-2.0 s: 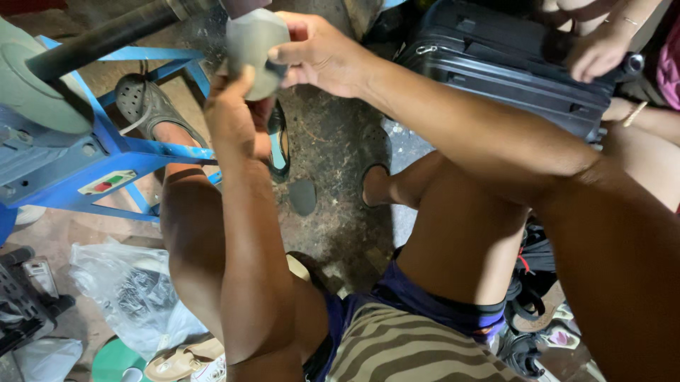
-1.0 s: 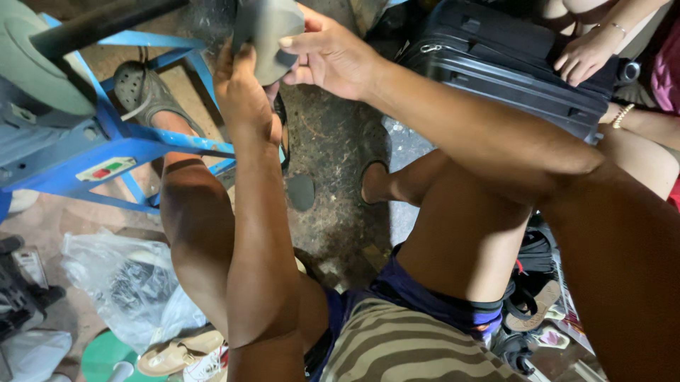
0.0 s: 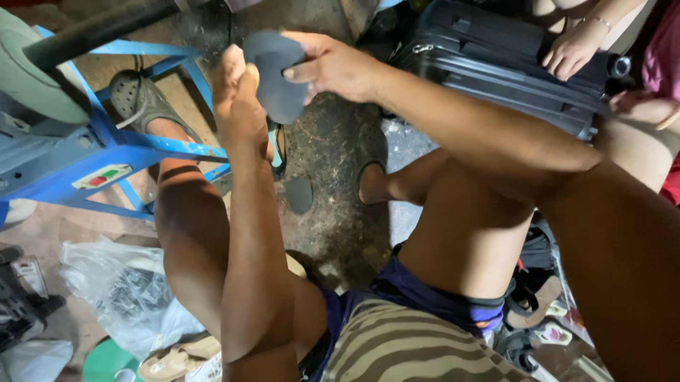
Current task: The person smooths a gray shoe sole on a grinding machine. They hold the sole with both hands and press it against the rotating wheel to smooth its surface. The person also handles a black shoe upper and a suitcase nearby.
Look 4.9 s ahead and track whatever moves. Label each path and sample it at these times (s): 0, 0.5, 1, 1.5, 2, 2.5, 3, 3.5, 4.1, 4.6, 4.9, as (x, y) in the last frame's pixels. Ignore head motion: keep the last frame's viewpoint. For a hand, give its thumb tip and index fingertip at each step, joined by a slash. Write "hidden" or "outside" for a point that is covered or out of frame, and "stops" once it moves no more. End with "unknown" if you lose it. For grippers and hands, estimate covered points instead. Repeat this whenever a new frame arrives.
gray rubber shoe sole: (277, 74) (274, 60) (244, 25) (254, 37) (255, 37) (246, 35) (247, 38) (247, 39) (266, 49) (252, 39) (261, 44)
left hand: (251, 55)/(248, 46) (235, 48)/(240, 56) (225, 23)/(223, 11) (239, 39)/(233, 22) (239, 40)/(237, 26) (221, 31)/(224, 15) (235, 43)/(235, 34) (228, 38)/(224, 17) (251, 60)/(251, 37) (230, 28)/(235, 21) (245, 43)/(243, 18)
right hand: (283, 71)/(261, 43) (278, 50)/(261, 40) (267, 18)/(246, 5) (268, 28)/(255, 17) (269, 34)/(263, 30) (260, 22)/(257, 17) (265, 27)/(269, 30) (264, 21)/(257, 23) (287, 14)/(281, 33) (263, 16)/(257, 19) (273, 27)/(263, 22)

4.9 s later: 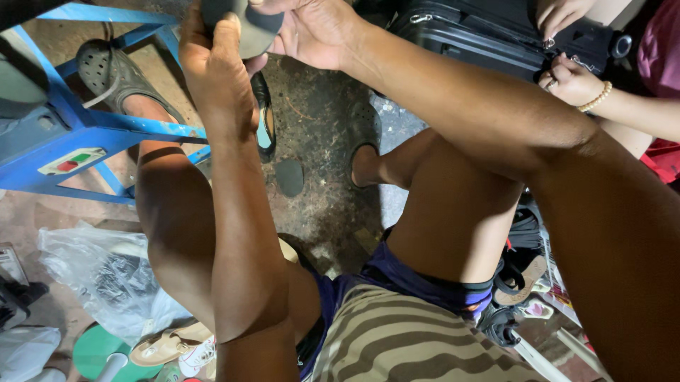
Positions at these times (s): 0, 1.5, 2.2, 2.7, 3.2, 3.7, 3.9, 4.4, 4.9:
gray rubber shoe sole: (245, 21) (240, 22) (257, 31) (226, 20) (245, 27) (285, 64) (286, 62) (245, 42) (236, 31)
left hand: (227, 19)/outside (216, 8)/outside (235, 19)/(229, 4) (206, 16)/outside (227, 25)/(222, 1) (260, 14)/(257, 28) (252, 11)/(247, 37) (222, 23)/(226, 12) (203, 7)/outside
right hand: (259, 1)/outside outside outside/(272, 12) outside outside (279, 45)/(275, 40) (283, 38)/(286, 30) (259, 23)/(258, 27) outside/(232, 3)

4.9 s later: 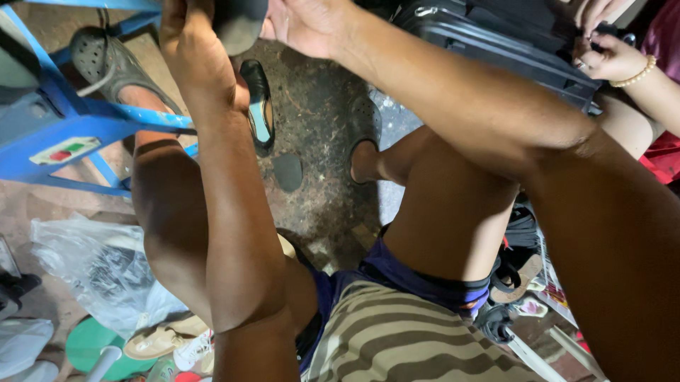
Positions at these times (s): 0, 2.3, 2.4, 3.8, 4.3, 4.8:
gray rubber shoe sole: (236, 20) (250, 32) (252, 32) (251, 24) (251, 23) (264, 37)
left hand: outside (223, 10)/outside (227, 12)/outside outside outside (223, 13)/(224, 4)

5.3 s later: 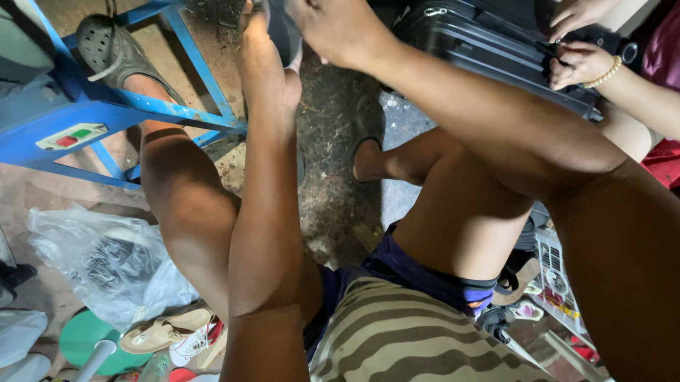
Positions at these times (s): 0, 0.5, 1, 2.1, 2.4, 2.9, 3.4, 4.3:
gray rubber shoe sole: (280, 27) (300, 18) (294, 2) (283, 18) (290, 20) (304, 18) (300, 7) (296, 9)
left hand: (256, 8)/(259, 2) (298, 11)/outside outside outside (281, 3)/outside outside outside outside
right hand: (294, 1)/(298, 21) outside/(307, 6) outside outside/(297, 7) (295, 1)/(306, 3) outside outside outside

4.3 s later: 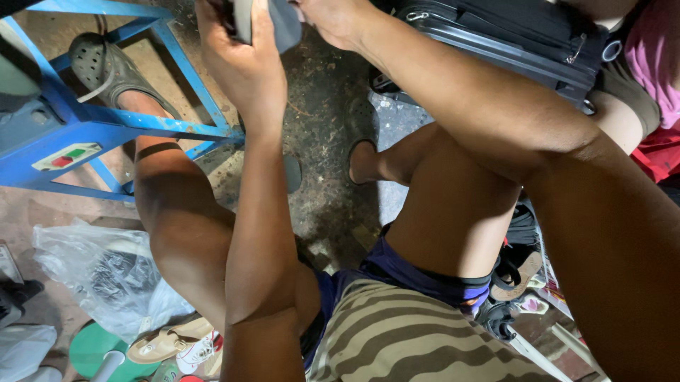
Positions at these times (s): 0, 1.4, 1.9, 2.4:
gray rubber shoe sole: (276, 20) (256, 19) (243, 20) (232, 17)
left hand: outside outside (228, 12)/outside outside
right hand: outside/(285, 4) outside outside/(251, 9) outside

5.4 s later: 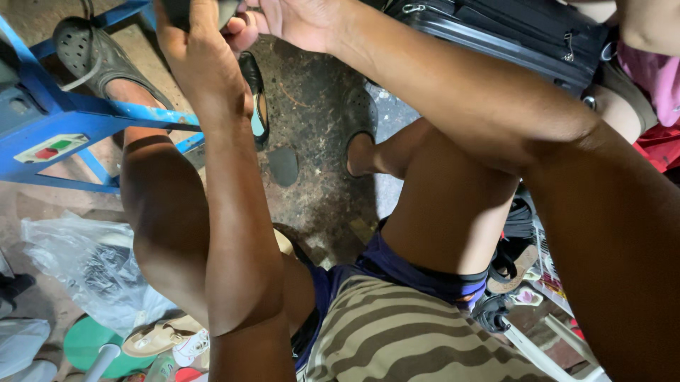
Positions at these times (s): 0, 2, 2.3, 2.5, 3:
gray rubber shoe sole: (212, 11) (244, 20) (236, 18) (215, 14) (264, 36)
left hand: outside (236, 20)/outside (226, 19)/(212, 1) (210, 4)/outside (231, 12)/outside
right hand: outside outside/(248, 4) outside unknown

